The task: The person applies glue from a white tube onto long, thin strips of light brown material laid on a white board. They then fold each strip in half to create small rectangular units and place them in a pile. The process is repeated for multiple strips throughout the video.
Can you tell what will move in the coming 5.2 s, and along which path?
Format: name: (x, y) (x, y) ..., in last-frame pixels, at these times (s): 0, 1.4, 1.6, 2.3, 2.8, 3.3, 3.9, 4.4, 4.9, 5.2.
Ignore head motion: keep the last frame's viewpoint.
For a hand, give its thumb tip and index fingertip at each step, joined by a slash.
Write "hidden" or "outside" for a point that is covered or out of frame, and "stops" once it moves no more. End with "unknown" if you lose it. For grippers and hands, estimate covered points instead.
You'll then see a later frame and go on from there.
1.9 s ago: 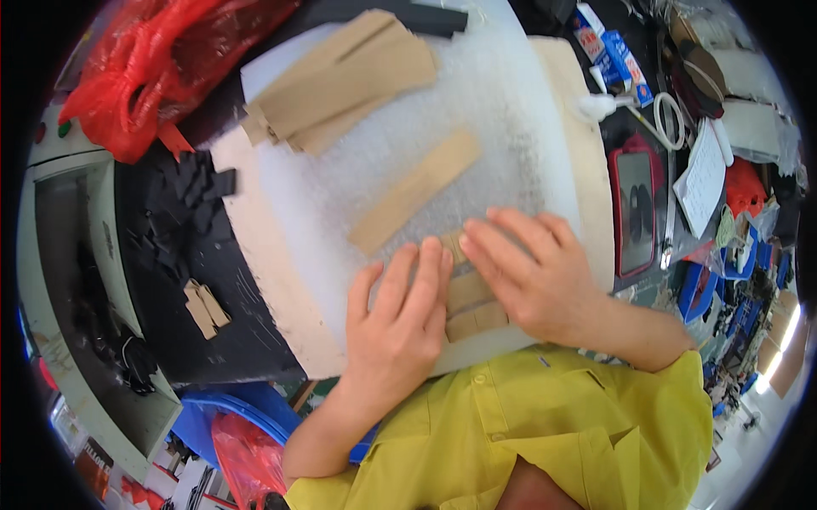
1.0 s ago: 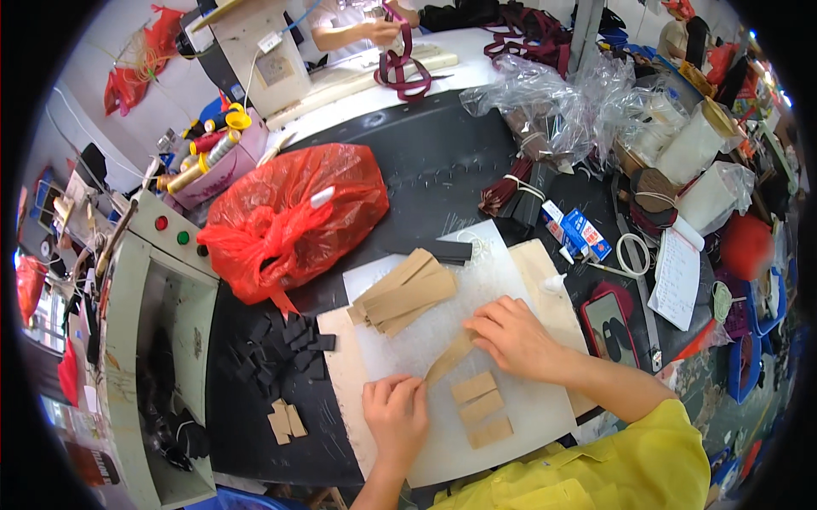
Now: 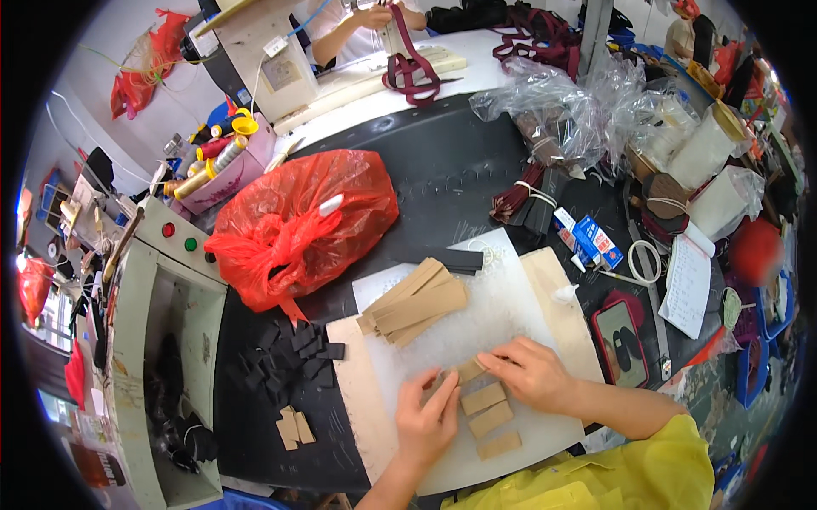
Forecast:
light brown strip: (470, 370) (468, 372) (469, 376) (447, 381) hidden hidden hidden hidden hidden hidden
folded light brown strip: (490, 419) (490, 419) (490, 419) (473, 421) hidden hidden hidden hidden hidden hidden
folded light brown strip: (499, 446) (499, 446) (499, 446) (480, 439) (368, 423) stops
light brown strip: hidden hidden hidden hidden hidden (494, 416) (514, 443) stops
small bunch of light brown strips: hidden hidden hidden hidden (405, 307) (453, 340) (440, 345) (482, 305) (497, 288) (497, 288)
stack of light brown strips: (419, 306) (419, 306) (419, 306) (419, 306) (419, 306) (419, 306) (419, 306) (424, 306) (448, 343) (444, 350)
left hand: (454, 388)/(452, 374) (452, 396)/(456, 376) (450, 405)/(454, 385) (423, 402)/(419, 390) (312, 448)/(305, 441) (422, 372)/(419, 362) (416, 372)/(416, 361) (389, 307)/(383, 293) (410, 358)/(408, 338) (419, 368)/(416, 350)
right hand: (499, 376)/(482, 358) (498, 383)/(481, 362) (494, 389)/(481, 370) (490, 444)/(458, 402) (422, 323)/(406, 314) (526, 414)/(512, 406) (468, 345)/(454, 325) (503, 299)/(501, 286) (495, 289)/(483, 275) (450, 338)/(439, 328)

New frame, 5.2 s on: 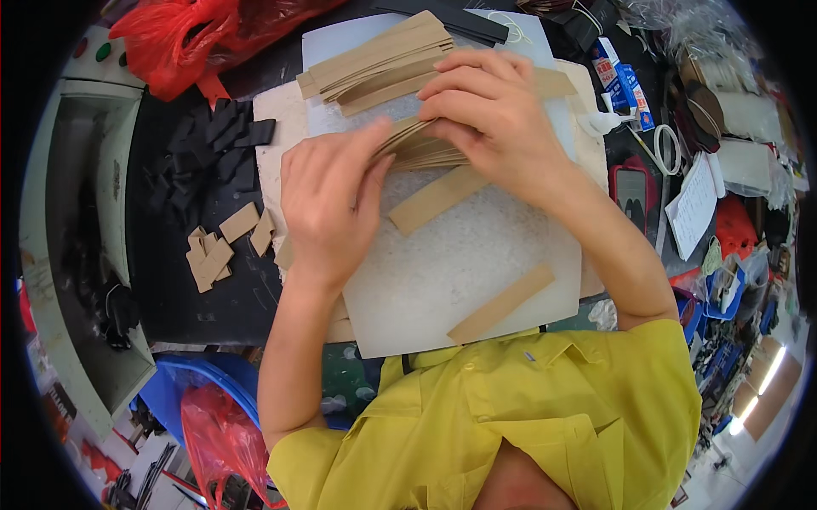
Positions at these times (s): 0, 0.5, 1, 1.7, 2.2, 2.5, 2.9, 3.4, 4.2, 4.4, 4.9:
white glue bottle: (600, 122) (600, 122) (600, 122) (600, 122) (600, 122) (600, 122) (600, 122) (600, 122) (586, 192) (598, 212) (606, 259)
light brown strip: (502, 303) (502, 303) (502, 303) (502, 303) (502, 303) (502, 303) (504, 304) (505, 293) (506, 277) (522, 273) (535, 263)
light brown strip: hidden (472, 235) (495, 248) (491, 263) (494, 272) (497, 275) (476, 278) (499, 244) (487, 253) (487, 253) (500, 241)
light brown strip: hidden (458, 205) (476, 193) (447, 218) (487, 213) (463, 226) (487, 219) stops
light brown strip: (443, 195) (443, 195) (443, 195) (443, 195) (448, 168) (435, 192) (458, 181) stops
stack of light brown strips: (419, 143) (418, 136) (408, 129) stops
left hand: (379, 161)/(381, 130) (369, 146)/(376, 126) (429, 248)/(439, 228) (505, 343)/(475, 282) (497, 313)/(460, 221) (497, 334)/(470, 244) (488, 375)/(481, 308) (504, 352)/(489, 264) (497, 380)/(493, 305) (508, 384)/(513, 308) (515, 362)/(513, 274)
right hand: (437, 122)/(425, 102) (516, 220)/(506, 202) (559, 194)/(550, 184) (486, 221)/(474, 208) (479, 145)/(462, 125) (481, 203)/(456, 179) (538, 294)/(522, 276) (517, 288)/(522, 269) (563, 199)/(565, 163) (568, 222)/(573, 185) (577, 268)/(593, 231)

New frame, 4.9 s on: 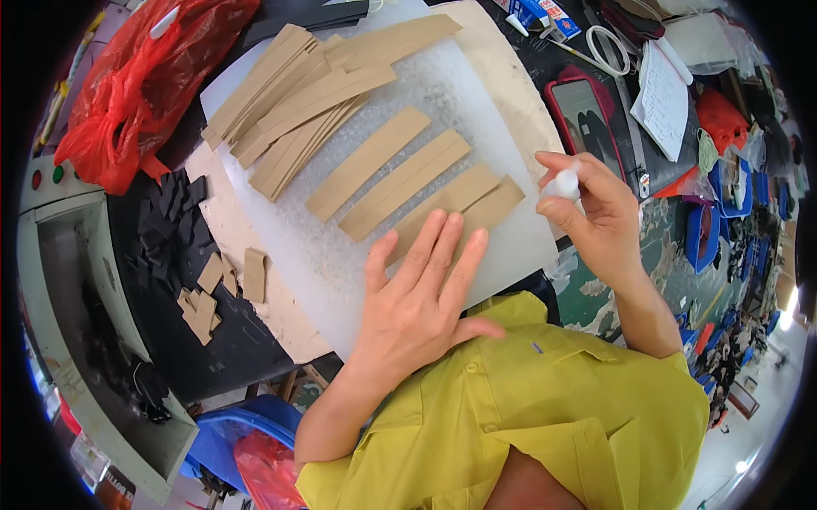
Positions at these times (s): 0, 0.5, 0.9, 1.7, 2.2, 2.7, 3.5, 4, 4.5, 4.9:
white glue bottle: (563, 185) (525, 233) (483, 244) (457, 219) (464, 180) (419, 173) (480, 76) (494, 44) stops
light brown strip: (483, 217) (462, 244) (463, 241) (463, 242) (463, 242) (463, 242) (463, 242) (463, 242) (457, 269) (459, 266)
left hand: (503, 329)/(467, 236) (476, 362)/(452, 318) (472, 330)/(453, 294) (468, 314)/(430, 267) (461, 309)/(419, 258) (436, 282)/(387, 229) (404, 264)/(348, 209) (415, 300)/(402, 284) (425, 288)/(418, 286) (437, 295)/(443, 271)
right hand: (536, 206)/(540, 160) (541, 237)/(536, 214) (520, 264)/(508, 241) (512, 251)/(477, 211) (510, 218)/(476, 173) (480, 205)/(440, 156) (477, 91)/(471, 66) (531, 144)/(540, 129) (503, 241)/(499, 225) (501, 273)/(474, 255)

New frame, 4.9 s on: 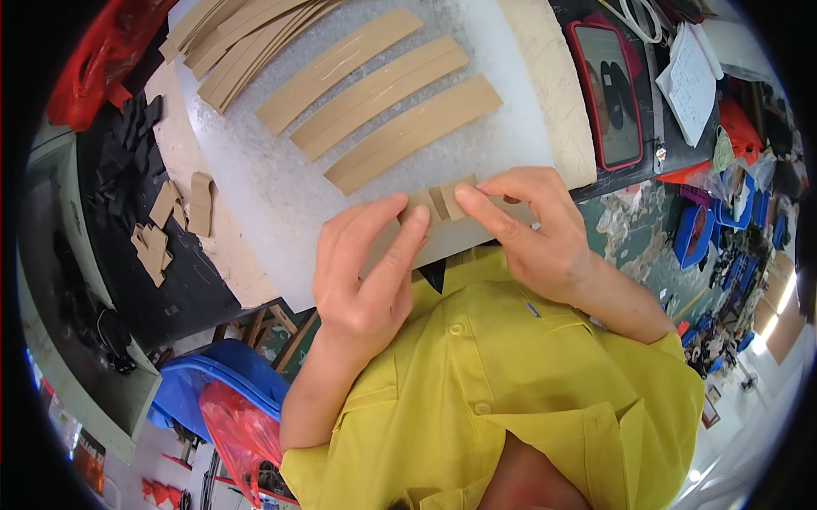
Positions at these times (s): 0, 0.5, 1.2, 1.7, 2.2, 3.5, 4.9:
light brown strip: (440, 203) (442, 202) (422, 210) stops
light brown strip: (412, 131) (412, 131) (408, 129) (407, 161) (416, 154) (423, 152) (391, 155)
left hand: (410, 238)/(420, 207) (404, 238)/(422, 205) (390, 211)/(363, 174) (354, 202)/(343, 187) (392, 196)/(397, 160) (383, 210)/(388, 167) (357, 145)/(353, 123)
right hand: (491, 222)/(460, 191) (492, 227)/(458, 190) (498, 151)/(474, 124) (484, 136)/(465, 110) (477, 175)/(439, 133) (466, 194)/(434, 148) (434, 112)/(413, 85)

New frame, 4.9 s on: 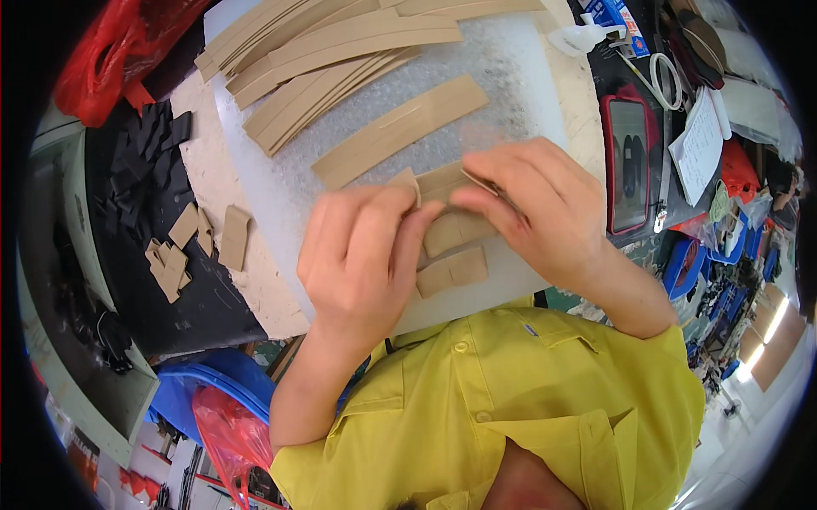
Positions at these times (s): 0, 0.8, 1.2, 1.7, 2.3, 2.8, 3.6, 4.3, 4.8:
light brown strip: (398, 130) (398, 130) (398, 130) (393, 133) (403, 145) (412, 141) (413, 139) (406, 140) (417, 132)
left hand: (405, 208)/(410, 192) (394, 236)/(419, 193) (396, 233)/(411, 191) (336, 192)/(338, 155) (367, 170)/(365, 155) (376, 184)/(392, 146) (376, 194)/(390, 145) (376, 182)/(385, 149) (190, 268)/(165, 264)
right hand: (480, 185)/(469, 163) (489, 224)/(452, 178) (484, 221)/(453, 177) (486, 129)/(454, 102) (461, 137)/(441, 119) (474, 166)/(426, 125) (467, 169)/(424, 128) (496, 144)/(435, 115) (526, 127)/(499, 96)

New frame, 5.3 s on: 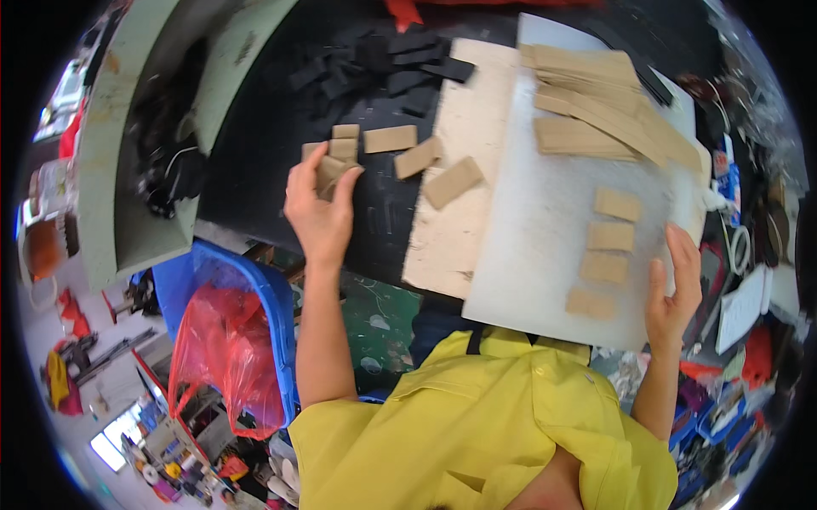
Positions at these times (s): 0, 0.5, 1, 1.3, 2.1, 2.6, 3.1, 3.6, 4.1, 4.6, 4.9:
light brown strip: (591, 303) (591, 303) (591, 303) (591, 303) (591, 303) (573, 304) (588, 279) hidden hidden hidden hidden
light brown strip: (604, 268) (604, 268) (604, 268) (604, 268) (604, 268) (580, 290) (591, 274) hidden hidden hidden hidden
light brown strip: (610, 236) (610, 236) (610, 236) (610, 236) (613, 225) (607, 264) (520, 226) hidden hidden hidden hidden
light brown strip: (618, 205) (618, 205) (618, 205) (618, 205) (635, 200) (599, 225) (519, 217) hidden hidden hidden hidden
stack of light brown strips: (590, 131) (590, 131) (590, 131) (590, 131) (590, 131) (590, 131) (590, 131) (566, 126) (587, 125) (580, 133) (580, 133)
bunch of folded brown pieces: (332, 159) (259, 172) (271, 170) (249, 174) (259, 165) stops
light brown strip: hidden hidden hidden hidden hidden hidden hidden hidden (587, 279) (593, 295) (593, 295)
light brown strip: hidden hidden hidden hidden hidden hidden hidden hidden hidden (585, 221) (599, 208)
light brown strip: hidden hidden hidden hidden hidden hidden hidden hidden hidden (589, 210) (592, 278)
left hand: (346, 173)/(318, 147) (260, 175)/(237, 164) (285, 178)/(243, 152) (264, 177)/(234, 158) (577, 232)/(595, 208) (572, 258)/(598, 237) (481, 217)/(490, 199) (348, 174)/(344, 154) (556, 144)/(560, 133) (555, 222)/(572, 213) (562, 242)/(564, 199)

